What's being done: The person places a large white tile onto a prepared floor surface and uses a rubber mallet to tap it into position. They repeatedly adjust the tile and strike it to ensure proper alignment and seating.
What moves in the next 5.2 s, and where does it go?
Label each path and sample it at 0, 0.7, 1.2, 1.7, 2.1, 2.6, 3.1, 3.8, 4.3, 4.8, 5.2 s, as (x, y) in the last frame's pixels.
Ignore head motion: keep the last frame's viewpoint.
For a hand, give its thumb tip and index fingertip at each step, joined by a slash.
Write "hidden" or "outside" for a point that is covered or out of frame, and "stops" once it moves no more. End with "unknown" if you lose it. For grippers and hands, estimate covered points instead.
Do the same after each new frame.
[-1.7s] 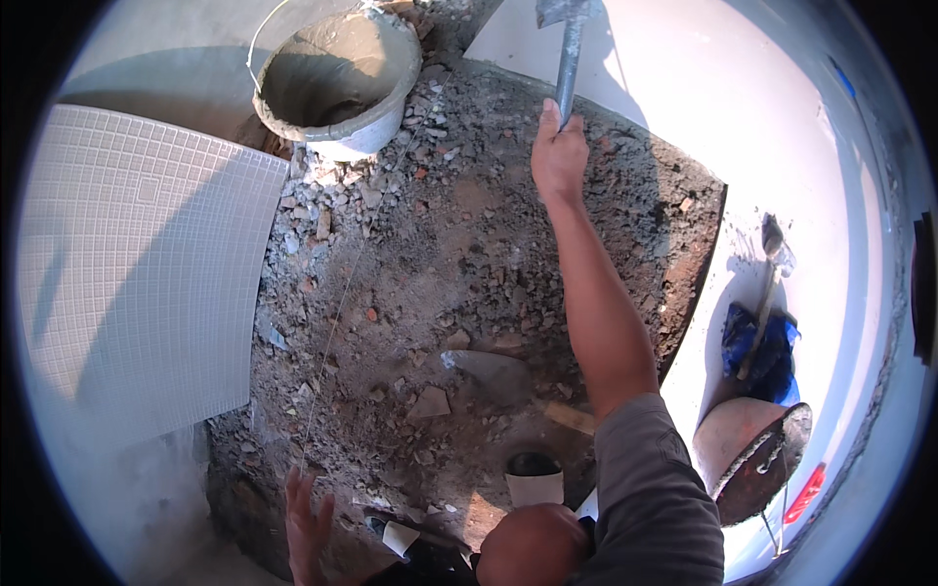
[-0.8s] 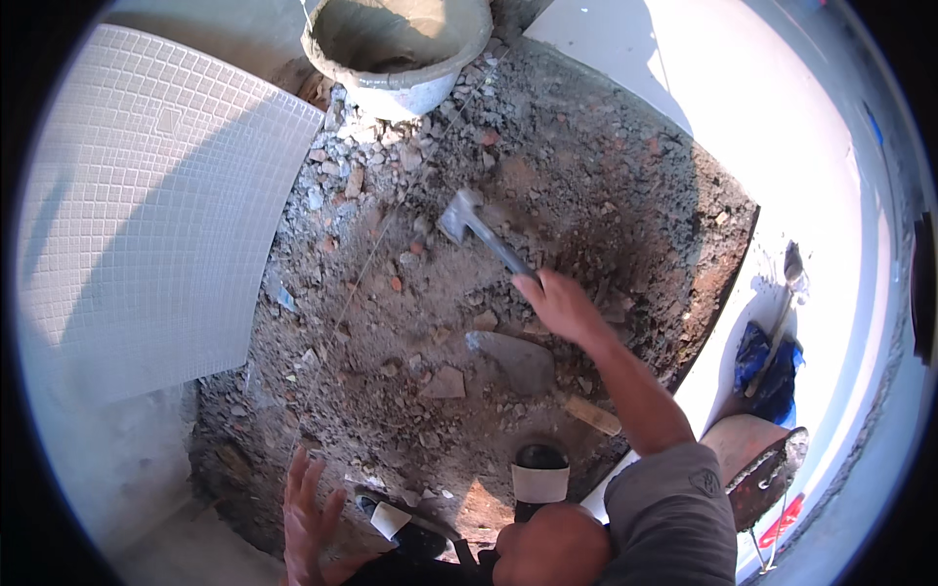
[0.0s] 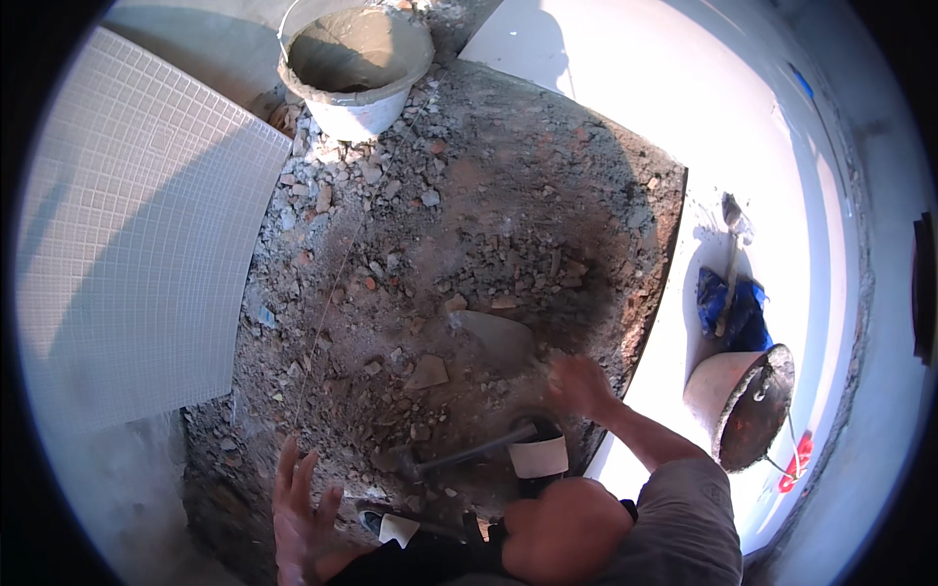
steel trowel with wooden handle: (509, 343) (439, 282) (433, 310) (444, 279) (431, 319) (474, 216) (407, 318) (345, 273) (393, 343) (379, 396) (358, 412)
left hand: (340, 492)/(309, 461) (328, 544)/(300, 510) (334, 559)/(302, 523) (326, 564)/(297, 533) (313, 565)/(278, 523) (326, 578)/(290, 547) (340, 584)/(300, 549) outside/(293, 564) outside outside outside
right hand: (548, 385)/(559, 363) (497, 301)/(498, 291) (487, 326)/(488, 311) (490, 314)/(493, 297) (465, 364)/(473, 342) (489, 268)/(504, 247) (452, 365)/(458, 343) (397, 329)/(405, 309) (425, 390)/(439, 369) (409, 449)/(421, 426) (387, 452)/(396, 435)

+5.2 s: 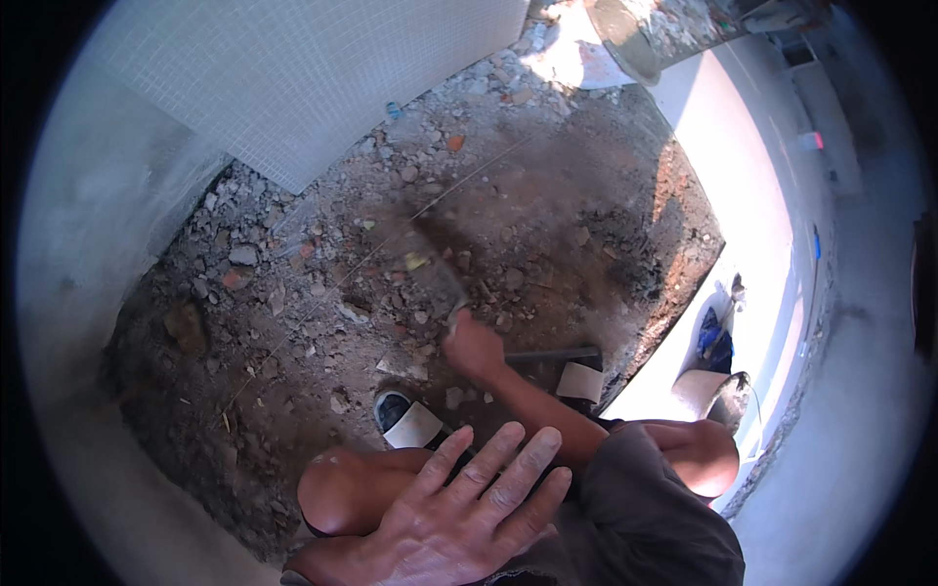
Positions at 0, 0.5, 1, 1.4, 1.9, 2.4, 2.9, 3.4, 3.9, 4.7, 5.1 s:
hammer with metal pipe handle: (532, 356) (532, 356) (532, 356) (550, 352) (526, 367) (492, 314) (489, 291) (540, 410) (445, 490) (369, 526) (359, 523)
steel trowel with wooden handle: (446, 281) (493, 282) (666, 233) (636, 277) (680, 281) (626, 278) (618, 261) (609, 242) (533, 274) (402, 328) (490, 343)
left hand: (536, 527)/(561, 473) (529, 518)/(566, 461) (455, 437)/(445, 387) (508, 380)/(516, 354) (505, 384)/(496, 369) (480, 350)/(455, 341) (511, 351)/(484, 342) (562, 441)/(539, 435) (460, 511)/(470, 512) (378, 540)/(388, 528) (366, 534)/(378, 522)
right hand: (458, 332)/(469, 319) (526, 337)/(537, 327) (647, 265)/(655, 262) (617, 329)/(624, 325) (659, 316)/(666, 312) (635, 316)/(639, 307) (578, 359)/(583, 341) (629, 297)/(627, 281) (510, 334)/(517, 324) (405, 362)/(414, 351) (469, 385)/(483, 374)

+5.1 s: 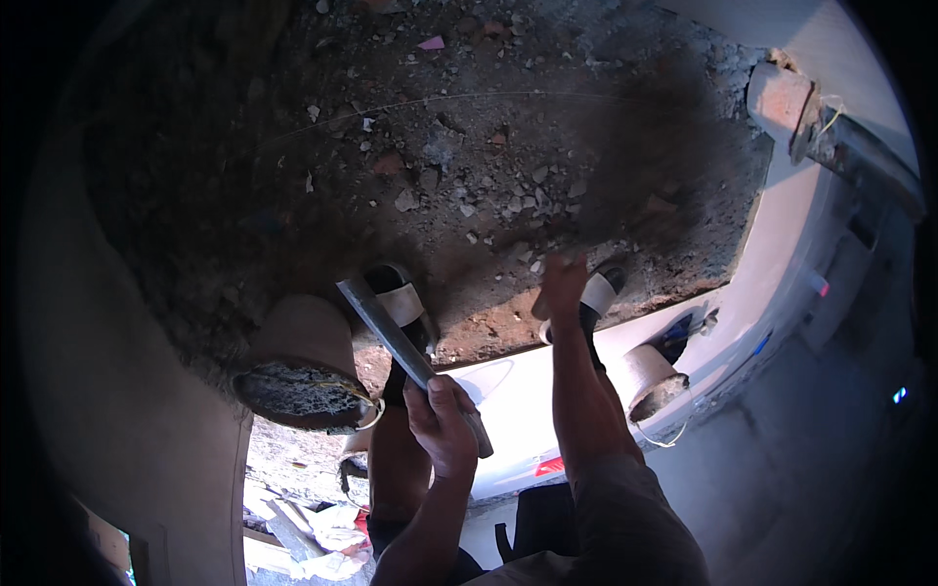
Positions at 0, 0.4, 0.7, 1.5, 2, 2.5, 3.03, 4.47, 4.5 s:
hammer with metal pipe handle: (410, 359) (357, 367) (396, 362) (369, 354) (383, 347) (377, 354) (362, 347) (432, 306) (429, 307)
steel trowel with wooden handle: (583, 227) (382, 173) (576, 215) (514, 204) (468, 107) (542, 151) (452, 242) hidden hidden
left hand: (429, 379)/(430, 362) (380, 377)/(382, 359) (413, 378)/(417, 363) (393, 367)/(390, 352) (407, 361)/(400, 344) (398, 369)/(408, 358) (379, 361)/(395, 346) (455, 318)/(467, 301) (453, 320)/(463, 302)
right hand: (542, 250)/(554, 247) (401, 259)/(419, 236) (513, 238)/(532, 234) (479, 258)/(499, 245) (432, 163)/(449, 148) (465, 199)/(485, 189) (500, 282)/(506, 256) (392, 115)/(387, 96) (368, 103)/(362, 84)

